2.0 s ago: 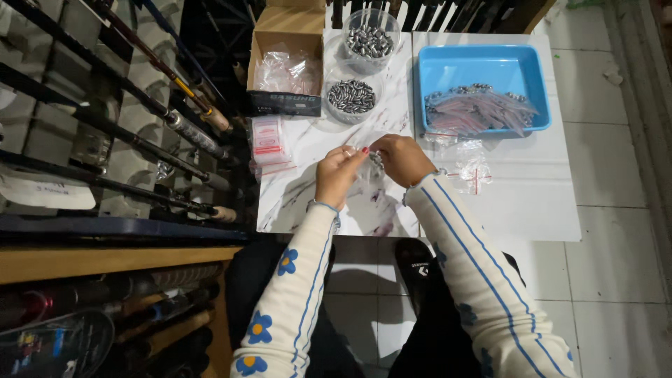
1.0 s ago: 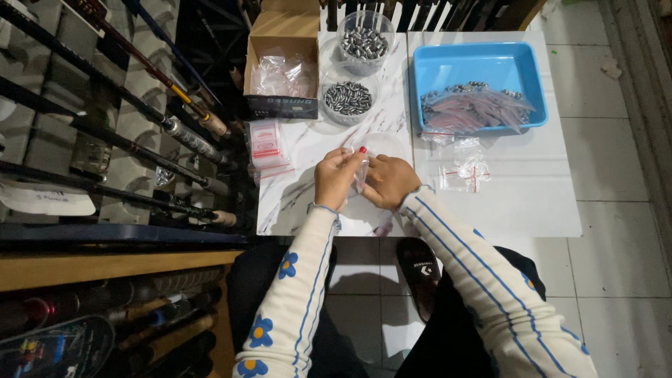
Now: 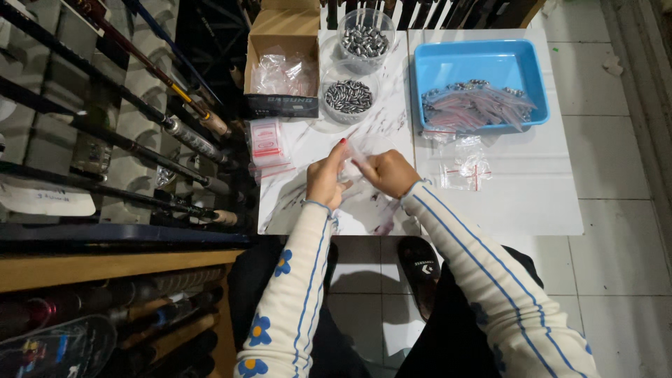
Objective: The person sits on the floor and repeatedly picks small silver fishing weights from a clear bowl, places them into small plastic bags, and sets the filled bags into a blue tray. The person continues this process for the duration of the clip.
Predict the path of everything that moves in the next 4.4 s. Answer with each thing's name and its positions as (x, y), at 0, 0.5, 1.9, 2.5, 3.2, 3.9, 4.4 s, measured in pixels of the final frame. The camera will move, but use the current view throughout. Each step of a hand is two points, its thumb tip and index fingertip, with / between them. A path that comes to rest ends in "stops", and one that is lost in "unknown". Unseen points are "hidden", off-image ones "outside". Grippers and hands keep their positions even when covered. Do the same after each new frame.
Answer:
small clear zip bag: (352, 160) (331, 161) (383, 172) (379, 165) (389, 169) (401, 183) (400, 194)
clear plastic bowl: (372, 168) (361, 164) (352, 152) stops
handful of silver fishing weights: hidden (424, 138) hidden (426, 156) (437, 157) (449, 159) hidden
left hand: (347, 138)/(348, 149) (323, 129)/(328, 138) (404, 182)/(387, 154) (389, 167)/(376, 143) (406, 178)/(391, 150) (414, 180)/(401, 153) (390, 167)/(423, 174)
right hand: (357, 164)/(375, 177) (418, 117)/(423, 132) (395, 166)/(406, 175) (417, 145)/(400, 145) (423, 140)/(417, 143) (436, 145)/(424, 145) (435, 148)/(435, 155)

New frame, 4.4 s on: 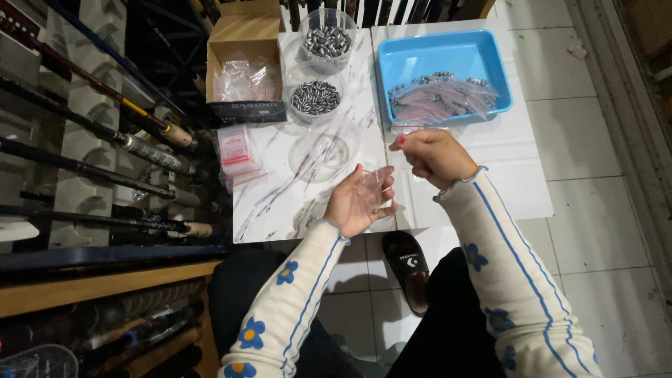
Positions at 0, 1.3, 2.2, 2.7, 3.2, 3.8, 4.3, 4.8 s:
right hand: (399, 142)/(399, 149) (382, 159)/(377, 161) (394, 161)/(383, 154) (385, 162)/(382, 164) (382, 161)/(383, 164) (389, 146)/(384, 152) (388, 154)/(381, 158) (387, 170)/(372, 164)

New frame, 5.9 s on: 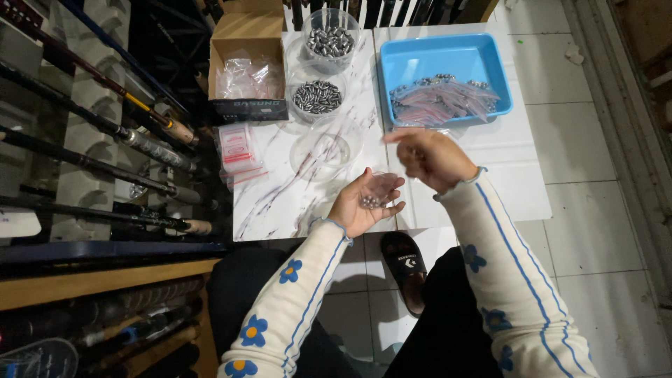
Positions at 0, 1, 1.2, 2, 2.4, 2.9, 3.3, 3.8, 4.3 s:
left hand: (368, 168)/(395, 175) (367, 168)/(395, 175) (368, 168)/(395, 175) (366, 164)/(389, 172) (373, 171)/(381, 166) (384, 173)/(383, 175) (379, 174)/(379, 175) stops
right hand: (400, 143)/(386, 140) (390, 167)/(381, 167) (395, 157)/(394, 152) (389, 181)/(387, 170) (393, 178)/(392, 172) (392, 183)/(390, 175) (390, 181)/(388, 177) (393, 188)/(393, 182) (403, 185)/(401, 181)

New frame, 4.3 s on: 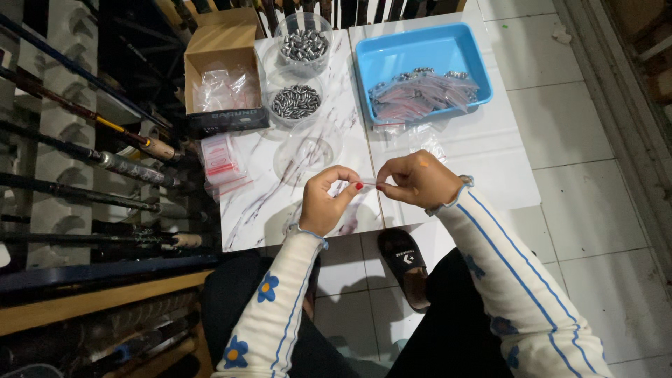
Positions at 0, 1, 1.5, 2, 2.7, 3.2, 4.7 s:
small clear zip bag: (366, 186) (465, 59) hidden hidden hidden hidden hidden
small clear zip bag: hidden (416, 159) (414, 163) (391, 194) (353, 189) (350, 188) (355, 200)
left hand: (359, 182)/(358, 183) (381, 185)/(383, 169) (362, 181)/(363, 169) (390, 223)/(393, 176) (377, 202)/(363, 170) (364, 204)/(359, 166) (378, 217)/(368, 183)
right hand: (382, 187)/(380, 184) (469, 58)/(469, 55) (426, 167)/(430, 153) (392, 201)/(391, 194) (370, 185)/(371, 185) (365, 191)/(365, 190) (368, 192)/(374, 195)

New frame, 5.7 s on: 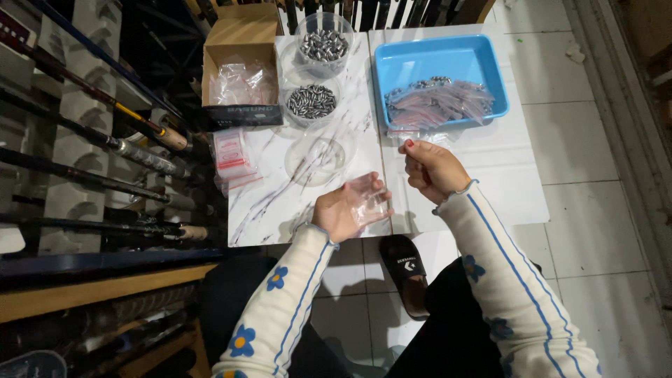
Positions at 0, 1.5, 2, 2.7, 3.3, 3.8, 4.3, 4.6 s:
left hand: (347, 182)/(378, 173) (366, 191)/(396, 195) (369, 196)/(394, 197) (368, 200)/(389, 195) (364, 191)/(393, 190) (366, 190)/(389, 191) (362, 186)/(391, 184) (363, 185)/(392, 184)
right hand: (407, 142)/(403, 150) (405, 159)/(394, 153) (385, 179)/(371, 178) (383, 182)/(366, 173) (412, 156)/(413, 150) (381, 187)/(379, 185) (422, 162)/(420, 140) (410, 161)/(408, 147)

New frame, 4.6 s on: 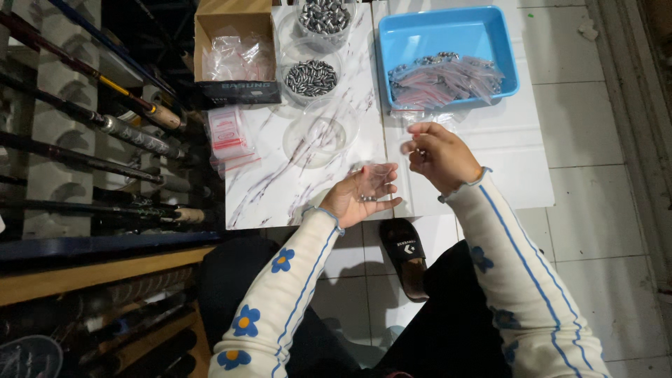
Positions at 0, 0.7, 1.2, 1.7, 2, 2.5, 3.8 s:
small clear zip bag: (374, 183) (376, 184) (376, 185) (375, 186) (376, 186) (375, 184) (331, 155)
left hand: (365, 166)/(394, 166) (366, 172)/(391, 172) (369, 171)/(395, 170) (369, 172)/(396, 172) (369, 171)/(394, 171) (369, 171)/(393, 175) (306, 131)/(339, 128)
right hand: (413, 142)/(411, 127) (378, 167)/(375, 162) (411, 132)/(409, 139) (423, 151)/(411, 126) (405, 145)/(397, 131) (383, 156)/(369, 138) (421, 113)/(415, 108)

